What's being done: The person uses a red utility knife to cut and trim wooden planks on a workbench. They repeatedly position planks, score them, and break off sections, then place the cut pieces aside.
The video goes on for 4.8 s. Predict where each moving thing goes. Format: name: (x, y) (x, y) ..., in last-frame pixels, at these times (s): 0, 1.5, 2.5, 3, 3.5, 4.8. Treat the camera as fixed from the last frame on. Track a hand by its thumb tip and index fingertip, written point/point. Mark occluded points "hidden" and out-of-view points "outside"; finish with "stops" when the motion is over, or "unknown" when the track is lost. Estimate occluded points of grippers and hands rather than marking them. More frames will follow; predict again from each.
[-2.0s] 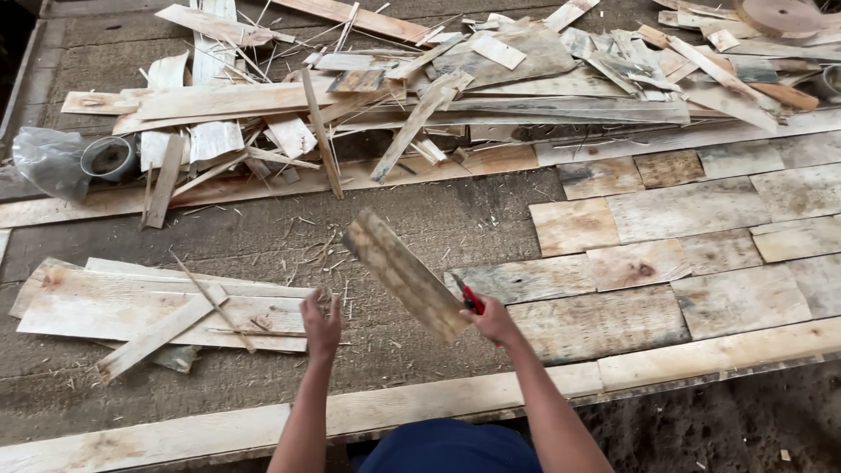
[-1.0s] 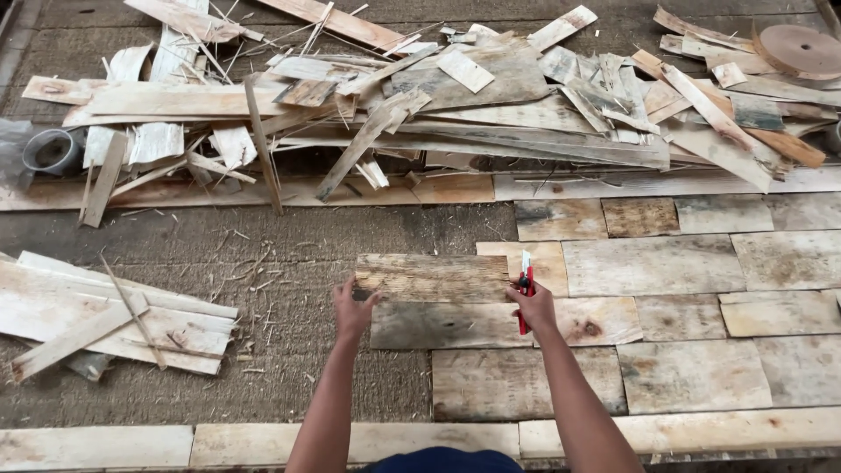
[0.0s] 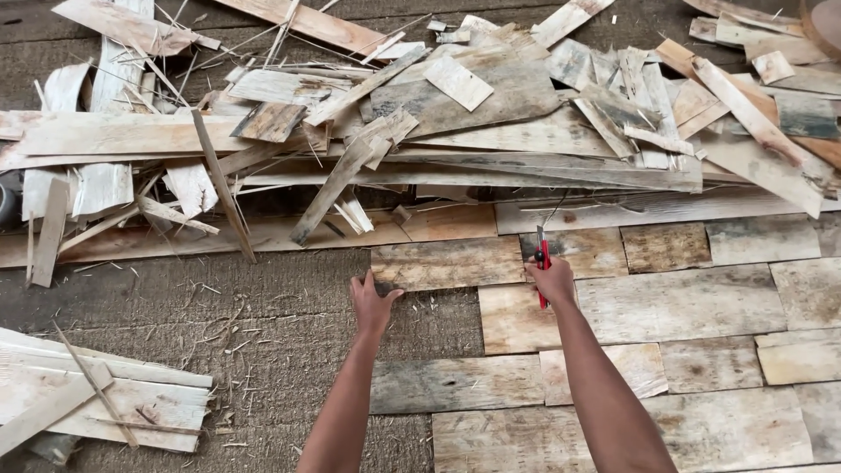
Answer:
red utility knife: (543, 264) (543, 267) (545, 274) (502, 349) (378, 429) (196, 468)
left hand: (400, 290)/(369, 272) (397, 292)/(373, 270) (394, 298)/(372, 276) (369, 391)/(374, 371) outside/(279, 471) (93, 429)/(87, 428)
right hand: (528, 271)/(527, 263) (526, 274)/(528, 265) (528, 280)/(529, 271) (484, 347)/(485, 350) (357, 425)/(359, 432) outside

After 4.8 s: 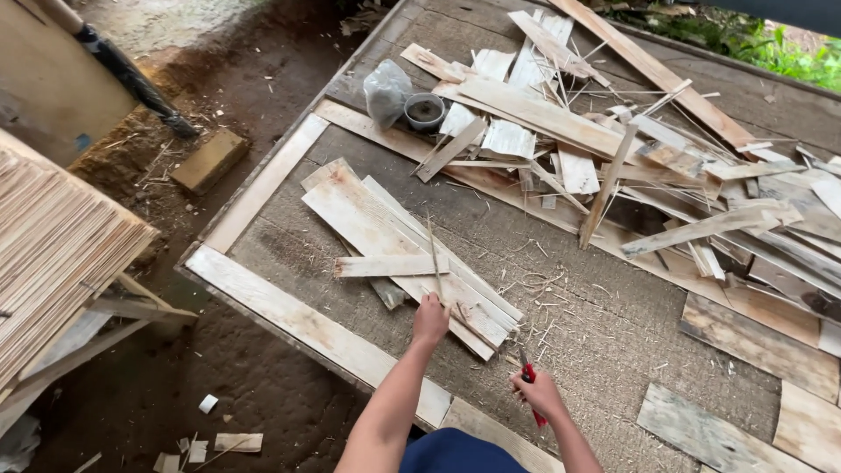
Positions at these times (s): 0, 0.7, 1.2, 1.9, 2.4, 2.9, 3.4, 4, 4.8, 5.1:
red utility knife: (531, 382) (493, 326) (495, 308) (515, 298) (503, 322) (519, 342) (538, 335) (537, 342) (516, 348) (531, 364)
thin wooden stick: (435, 265) (452, 317) (466, 272) (593, 124) stops
narrow pale wooden slat: (392, 265) (392, 265) (392, 265) (397, 275) (398, 322) (395, 291) (413, 255) (416, 315) (429, 301) (442, 290)
long pale plank with a dark knot: (410, 260) (410, 260) (410, 260) (406, 256) (403, 255) (404, 251) (417, 196) (480, 200) stops
wide pale plank with brown speckles: hidden hidden hidden hidden hidden hidden (426, 256) (426, 256) (431, 252) (454, 230)
left hand: (452, 305)/(439, 302) (450, 307)/(442, 293) (468, 288)/(456, 279) (420, 283)/(408, 258) (398, 279)/(388, 276) (405, 278)/(389, 282) (416, 252)/(410, 246) (425, 296)/(413, 287) (442, 297)/(435, 290) (462, 291)/(453, 286)
right hand: (510, 380)/(511, 389) (470, 321)/(473, 324) (473, 312)/(479, 316) (489, 317)/(507, 311) (493, 332)/(503, 315) (510, 321)/(515, 322) (520, 307)/(529, 312) (516, 329)/(517, 327) (500, 328)/(507, 327) (512, 342)/(524, 341)

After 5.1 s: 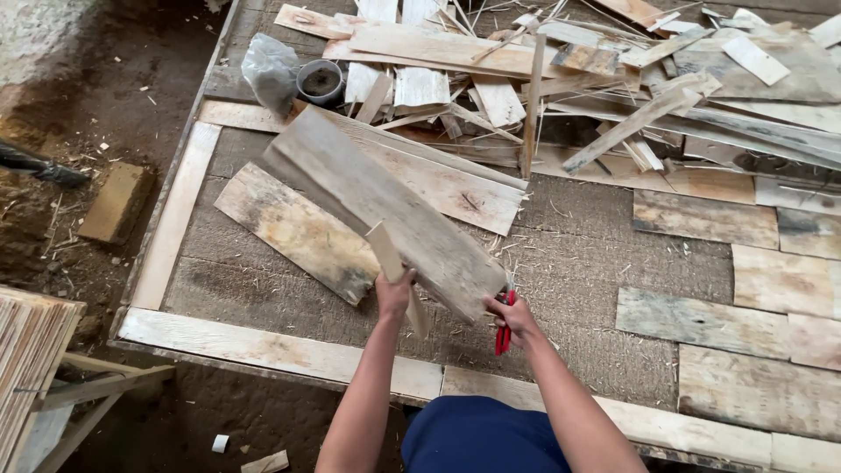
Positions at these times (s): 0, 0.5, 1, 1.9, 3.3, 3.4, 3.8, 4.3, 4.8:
red utility knife: (506, 315) (579, 332) (579, 327) (620, 353) (621, 298) (621, 287) (592, 241) (588, 235) (583, 255)
narrow pale wooden slat: (397, 276) (459, 260) (565, 276) (523, 285) (517, 292) (520, 293) (516, 296) (514, 298) (505, 296)
wide pale plank with brown speckles: (385, 213) (504, 206) (592, 242) (583, 268) (566, 263) stops
left hand: (417, 270)/(407, 267) (474, 273)/(471, 263) (565, 297)/(569, 291) (534, 316)/(532, 304) (549, 305)/(555, 277) (554, 307)/(559, 273) (546, 305)/(557, 276) (544, 311)/(550, 278) (535, 310)/(542, 281)
right hand: (482, 301)/(493, 295) (550, 310)/(559, 308) (540, 335)/(553, 304) (590, 334)/(598, 327) (610, 288)/(614, 288) (606, 279)/(601, 287) (586, 248)/(585, 260) (579, 244)/(580, 254) (578, 260)/(579, 276)

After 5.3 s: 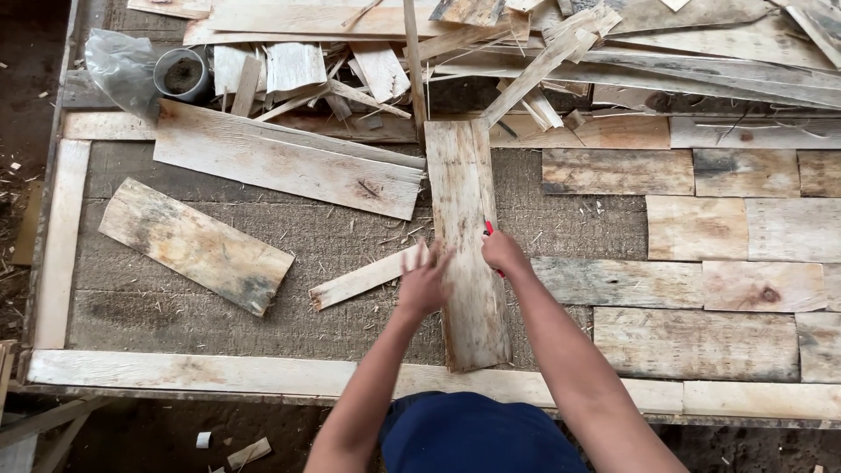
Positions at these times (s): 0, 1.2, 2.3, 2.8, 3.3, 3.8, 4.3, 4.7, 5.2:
red utility knife: (489, 231) (492, 277) (495, 309) (499, 331) (505, 360) (508, 376) (529, 348) (518, 329) (538, 310)
left hand: (453, 285)/(455, 248) (469, 296)/(468, 258) (472, 317)/(474, 280) (476, 319)/(476, 281) (478, 319)/(477, 281) (480, 321)/(478, 281) (479, 327)/(473, 289) (459, 317)/(440, 291) (473, 299)/(454, 287)
right hand: (480, 237)/(488, 246) (481, 290)/(488, 296) (489, 319)/(493, 319) (491, 341)/(499, 345) (499, 372)/(508, 377) (505, 387)/(513, 392) (523, 364)/(526, 363) (503, 343)/(514, 344) (526, 335)/(526, 316)

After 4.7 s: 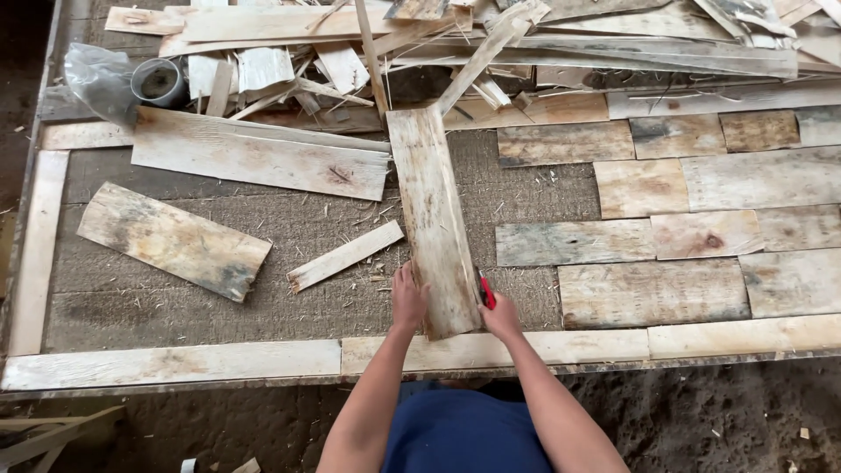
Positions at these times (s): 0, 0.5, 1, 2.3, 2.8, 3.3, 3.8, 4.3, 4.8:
red utility knife: (486, 292) (501, 267) (505, 79) (472, 195) (481, 226) (381, 183) (468, 277) (457, 287) (455, 291)
narrow pale wooden slat: (346, 255) (346, 255) (346, 255) (346, 255) (346, 255) (346, 255) (346, 255) (333, 238) (332, 240)
wide pale plank with brown speckles: (435, 222) (440, 224) (436, 222) (439, 193) (420, 229) (383, 284) (380, 280) (398, 288) (396, 284)
thin pale wood strip: hidden (443, 152) (447, 73) hidden hidden hidden hidden hidden hidden
left hand: (430, 285)/(410, 262) (442, 267)/(424, 260) (425, 263)/(419, 253) (408, 245)/(407, 228) (378, 267)/(376, 253) (339, 279)/(341, 286) (338, 274)/(341, 284) (340, 268)/(331, 233) (314, 257)/(328, 228)
right hand: (474, 306)/(484, 307) (491, 290)/(491, 275) (483, 108)/(487, 88) (439, 217)/(464, 207) (464, 224)/(466, 229) (352, 188)/(356, 180) (444, 262)/(454, 277) (435, 281)/(443, 291) (435, 283)/(440, 291)

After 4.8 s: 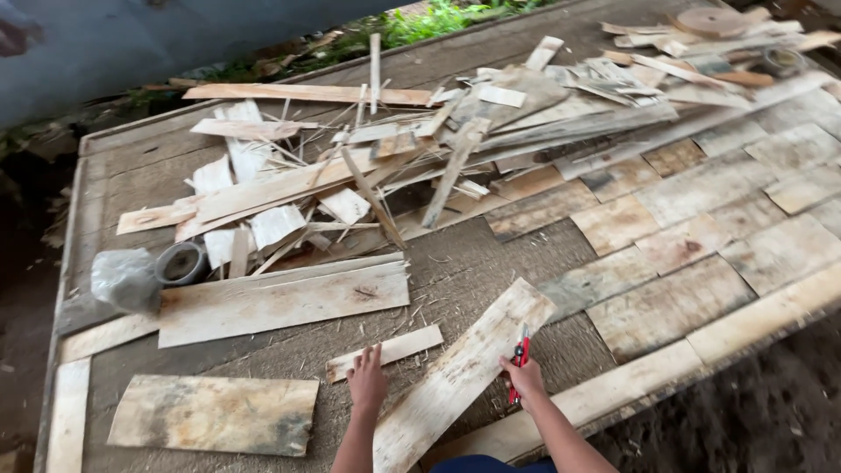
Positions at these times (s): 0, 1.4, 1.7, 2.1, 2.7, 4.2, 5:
red utility knife: (520, 360) (540, 376) (540, 368) (552, 371) (550, 377) (521, 337) (515, 337)
narrow pale wooden slat: (385, 353) (375, 363) (375, 363) (375, 363) (373, 359) (367, 262) (350, 268)
long pale plank with a dark knot: (284, 301) (284, 301) (284, 301) (284, 301) (284, 301) (284, 301) (243, 318)
wide pale plank with brown speckles: (460, 374) (473, 374) (464, 372) (445, 384) (450, 393) (438, 359) (424, 373)
left hand: (375, 375)/(379, 343) (464, 424)/(430, 360) (457, 416)/(422, 355) (439, 430)/(406, 365) (371, 391)/(357, 367) (357, 284)/(358, 255) (331, 279)/(350, 260)
right hand: (498, 359)/(506, 365) (518, 373)/(524, 370) (521, 363)/(523, 366) (534, 363)/(536, 363) (533, 372)/(538, 373) (506, 333)/(509, 332) (501, 333)/(505, 333)

